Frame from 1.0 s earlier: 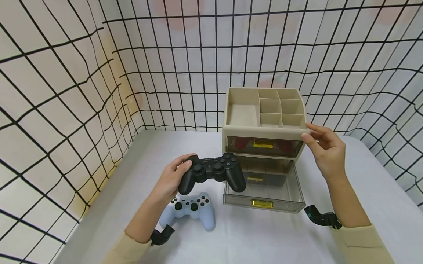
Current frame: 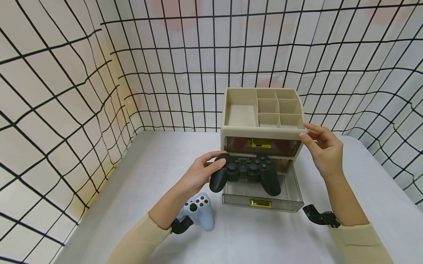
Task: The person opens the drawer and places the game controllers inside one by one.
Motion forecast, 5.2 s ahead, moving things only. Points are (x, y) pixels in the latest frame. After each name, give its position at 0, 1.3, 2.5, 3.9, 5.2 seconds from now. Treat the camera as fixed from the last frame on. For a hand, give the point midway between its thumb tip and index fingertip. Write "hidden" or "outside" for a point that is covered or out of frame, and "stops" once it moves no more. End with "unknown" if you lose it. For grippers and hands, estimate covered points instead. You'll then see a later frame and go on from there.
black game controller: (245, 169) (265, 178) (263, 181) stops
left hand: (228, 156) (258, 164) (251, 176) (250, 202) (260, 207)

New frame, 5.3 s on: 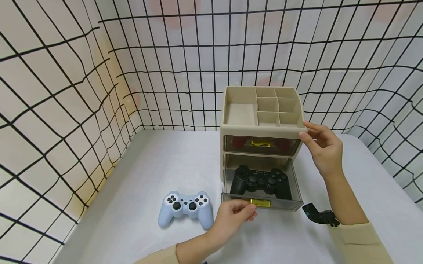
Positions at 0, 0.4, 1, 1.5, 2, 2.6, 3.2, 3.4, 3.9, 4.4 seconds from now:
black game controller: (261, 179) (261, 179) (261, 174) (260, 169) (260, 165) (259, 162) (258, 160) hidden hidden hidden
translucent drawer with yellow handle: (260, 190) (261, 190) (261, 186) (259, 181) (259, 176) (258, 172) (258, 169) (258, 167) (257, 165) (257, 163)
left hand: (259, 206) (259, 205) (260, 198) (259, 190) (258, 183) (258, 177) (257, 172) (257, 170) (257, 168) (256, 165)

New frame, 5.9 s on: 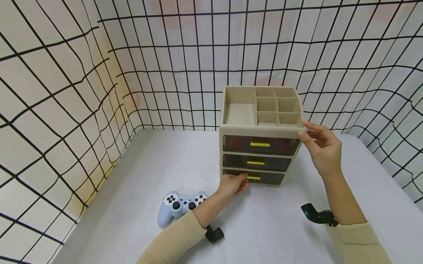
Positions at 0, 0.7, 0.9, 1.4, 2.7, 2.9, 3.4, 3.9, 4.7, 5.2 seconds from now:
translucent drawer with yellow handle: (254, 177) (254, 180) (254, 181) (254, 185) (255, 193) (256, 194) (256, 197) stops
left hand: (251, 177) (251, 179) (251, 182) (251, 189) (252, 203) (252, 206) (252, 211) (253, 214) (246, 220) (219, 214)

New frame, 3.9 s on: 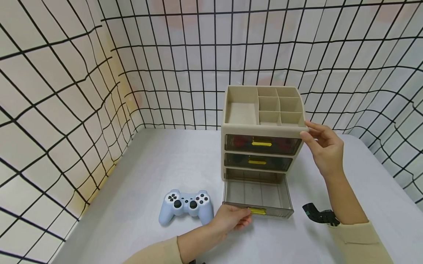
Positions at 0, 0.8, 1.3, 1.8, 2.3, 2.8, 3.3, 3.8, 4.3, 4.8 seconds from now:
light blue game controller: (186, 202) (186, 202) (186, 202) (186, 202) (186, 202) (186, 202) (187, 202) (191, 201) (188, 195) (191, 191)
left hand: (254, 213) (247, 219) (220, 213) (185, 194) (169, 188) (175, 192) (179, 190) (181, 189) (176, 186) (180, 182)

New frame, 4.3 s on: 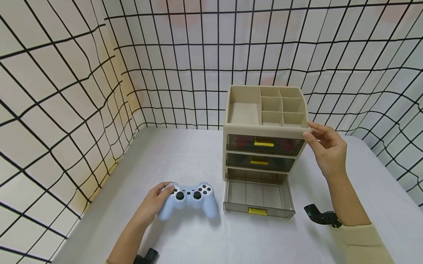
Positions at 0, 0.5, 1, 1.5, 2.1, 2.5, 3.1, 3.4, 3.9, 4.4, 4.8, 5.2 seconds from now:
light blue game controller: (189, 195) (193, 190) (204, 187) (219, 186) (235, 188) (244, 187) (254, 184) (256, 183) (260, 185) (262, 190) stops
left hand: (178, 185) (181, 182) (192, 179) (208, 176) (223, 176) (231, 174) (242, 171) (244, 170) (250, 171) (253, 174) (252, 177) (251, 179)

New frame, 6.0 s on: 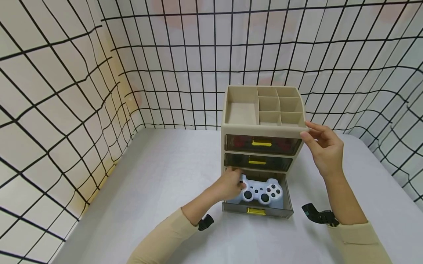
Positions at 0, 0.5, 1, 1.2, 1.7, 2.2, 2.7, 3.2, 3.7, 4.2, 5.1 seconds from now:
light blue game controller: (256, 191) (256, 189) (256, 188) (256, 188) (256, 187) (256, 187) (256, 187) (256, 186) (255, 179) (254, 177) (254, 175)
translucent drawer with yellow handle: (257, 203) (257, 203) (257, 203) (257, 203) (257, 203) (257, 203) (258, 201) (258, 200) (256, 191) (255, 188) (255, 179)
left hand: (248, 179) (248, 179) (249, 178) (249, 178) (252, 183) (252, 210) (254, 216) (256, 210) (256, 198) (256, 192) (255, 180)

